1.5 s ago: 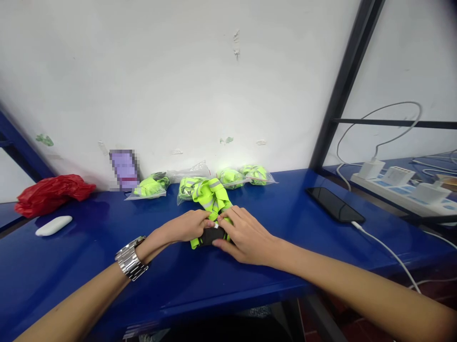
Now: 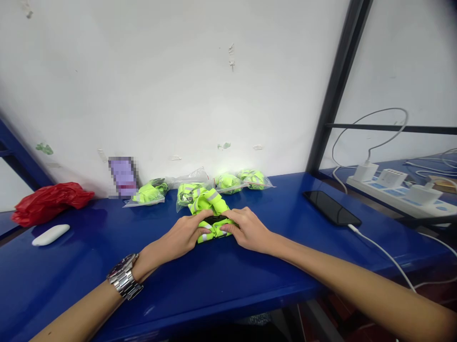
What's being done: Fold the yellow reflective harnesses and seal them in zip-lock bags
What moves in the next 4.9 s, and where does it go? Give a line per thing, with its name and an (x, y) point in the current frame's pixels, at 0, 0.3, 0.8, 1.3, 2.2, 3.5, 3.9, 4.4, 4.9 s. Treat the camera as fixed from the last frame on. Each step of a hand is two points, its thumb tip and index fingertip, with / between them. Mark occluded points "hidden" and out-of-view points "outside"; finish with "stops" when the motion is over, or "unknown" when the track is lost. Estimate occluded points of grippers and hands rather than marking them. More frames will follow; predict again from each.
yellow reflective harness: (212, 216) (212, 217) (210, 221) (209, 219) (210, 215) (218, 231) (219, 227) (222, 226) (224, 224)
left hand: (207, 226)/(215, 214) (203, 226)/(212, 216) (207, 220)/(207, 223) (205, 219)/(207, 222) (212, 244)/(215, 216) (213, 224)/(209, 222) (211, 228)/(217, 217) (222, 245)/(223, 218) (216, 233)/(217, 224)
right hand: (223, 225)/(223, 224) (219, 223)/(227, 228) (218, 219)/(222, 211) (215, 218)/(217, 220) (221, 229)/(212, 219) (219, 224)/(221, 221) (220, 246)/(219, 221) (223, 245)/(222, 224) (232, 230)/(227, 225)

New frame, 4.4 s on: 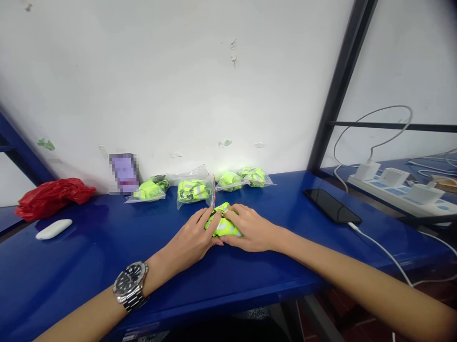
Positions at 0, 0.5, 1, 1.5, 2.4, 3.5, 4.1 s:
yellow reflective harness: (222, 222) (224, 221) (212, 219) (217, 220) (218, 226) (218, 201) (225, 200)
left hand: (222, 241)/(223, 214) (216, 229)/(217, 221) (212, 217)/(210, 206) (208, 212)/(214, 201) (212, 237)/(213, 212) (215, 211)/(212, 186) (219, 206)/(218, 184)
right hand: (223, 241)/(222, 220) (232, 226)/(227, 222) (217, 209)/(227, 216) (223, 206)/(218, 204) (215, 242)/(219, 222) (217, 213)/(219, 195) (229, 210)/(229, 196)

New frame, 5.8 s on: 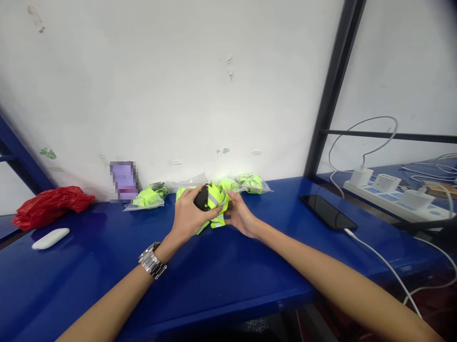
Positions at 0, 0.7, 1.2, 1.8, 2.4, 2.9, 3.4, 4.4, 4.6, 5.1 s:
yellow reflective harness: (213, 205) (219, 211) (221, 215) (219, 212) (219, 218) (217, 216) (219, 210) (234, 196) (235, 200) (234, 207)
clear zip-lock bag: (190, 181) (190, 181) (190, 181) (190, 181) (190, 181) (190, 181) (189, 181) (196, 220) (195, 220) (184, 215)
left hand: (221, 208)/(206, 185) (228, 213)/(213, 193) (228, 225)/(216, 199) (217, 226)/(214, 199) (221, 218)/(214, 202) (204, 195)/(206, 203) (200, 185)/(206, 193) (206, 243)/(198, 229) (213, 242)/(216, 202) (207, 229)/(208, 196)
right hand: (222, 193)/(214, 198) (219, 198)/(220, 199) (221, 197)/(222, 199) (219, 224)/(216, 196) (217, 219)/(217, 211) (213, 210)/(211, 204) (218, 205)/(216, 199) (234, 191)/(234, 187) (234, 193)/(234, 189) (233, 201)/(233, 197)

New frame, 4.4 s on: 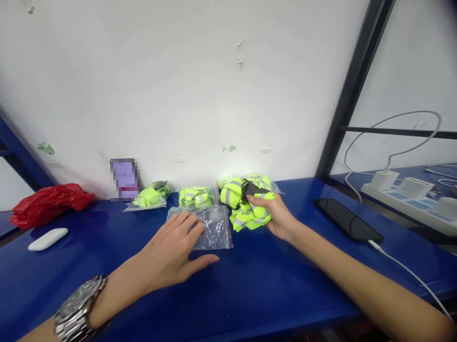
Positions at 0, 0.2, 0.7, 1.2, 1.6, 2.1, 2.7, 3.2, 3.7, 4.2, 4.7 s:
yellow reflective harness: (247, 203) (247, 207) (247, 216) (240, 237) (235, 242) (238, 225) (233, 232) (229, 228) (232, 225) (228, 224) (234, 218)
clear zip-lock bag: (201, 228) (201, 228) (188, 222) (189, 230) (191, 231) (212, 199) (217, 202) (210, 201) (206, 208) (204, 208) (208, 202)
left hand: (214, 260)/(204, 240) (222, 259)/(225, 209) (215, 240)/(215, 202) (226, 251)/(229, 210) (225, 250)/(237, 212) (221, 240)/(219, 229) (227, 230)/(217, 226) (218, 224)/(216, 233) (220, 237)/(221, 244) (216, 235)/(210, 242) (224, 224)/(218, 237)
right hand: (247, 198)/(246, 192) (247, 200)/(245, 194) (246, 209)/(245, 203) (237, 229)/(236, 224) (224, 233)/(224, 216) (232, 212)/(231, 208) (229, 214)/(230, 217) (223, 233)/(223, 216) (228, 220)/(228, 218) (224, 242)/(221, 224) (228, 219)/(230, 215)

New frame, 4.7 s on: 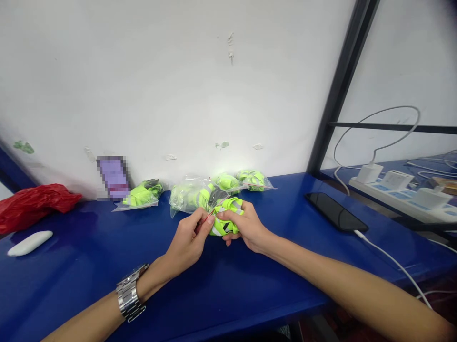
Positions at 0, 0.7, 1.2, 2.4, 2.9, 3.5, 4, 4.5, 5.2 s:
clear zip-lock bag: (197, 199) (197, 205) (189, 209) (198, 220) (199, 221) (200, 224) (199, 223) (207, 219) (213, 219)
left hand: (214, 220)/(208, 233) (210, 235)/(214, 234) (203, 232)/(203, 240) (212, 242)/(211, 241) (210, 236)/(191, 243) (209, 240)/(216, 247) (210, 236)/(213, 240) (202, 220)/(197, 226) (206, 224)/(209, 214)
right hand: (217, 215)/(220, 211) (222, 211)/(222, 219) (217, 218)/(213, 220) (222, 220)/(221, 214) (217, 246)/(218, 213) (216, 230)/(218, 215) (213, 228)/(220, 211) (212, 231)/(217, 208) (217, 237)/(224, 186)

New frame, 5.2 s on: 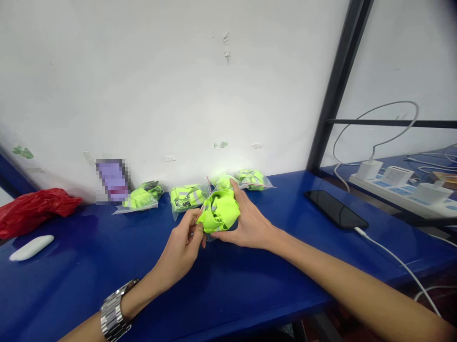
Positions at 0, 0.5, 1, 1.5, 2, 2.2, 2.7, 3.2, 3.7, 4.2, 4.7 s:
yellow reflective harness: (218, 212) (220, 214) (224, 215) (223, 214) (225, 216) (223, 218) (223, 217) (221, 220) (222, 223) (215, 232) (213, 227)
clear zip-lock bag: (212, 219) (213, 225) (217, 228) (212, 232) (217, 235) (215, 239) (212, 237) (195, 233) (190, 223) (201, 219) (204, 219)
left hand: (205, 225)/(208, 215) (205, 228)/(208, 217) (207, 229)/(207, 220) (200, 221)/(197, 218) (210, 235)/(214, 228) (211, 235)/(208, 244) (198, 232)/(205, 241) (196, 238)/(205, 251) (193, 238)/(202, 252) (203, 247)/(210, 255) (199, 241)/(209, 249)
right hand: (216, 238)/(223, 186) (213, 229)/(220, 203) (217, 234)/(217, 202) (218, 222)/(218, 208) (222, 216)/(220, 208) (219, 219)/(218, 209) (218, 236)/(215, 215) (217, 236)/(228, 215) (226, 224)/(219, 214) (219, 243)/(220, 225) (220, 234)/(226, 218)

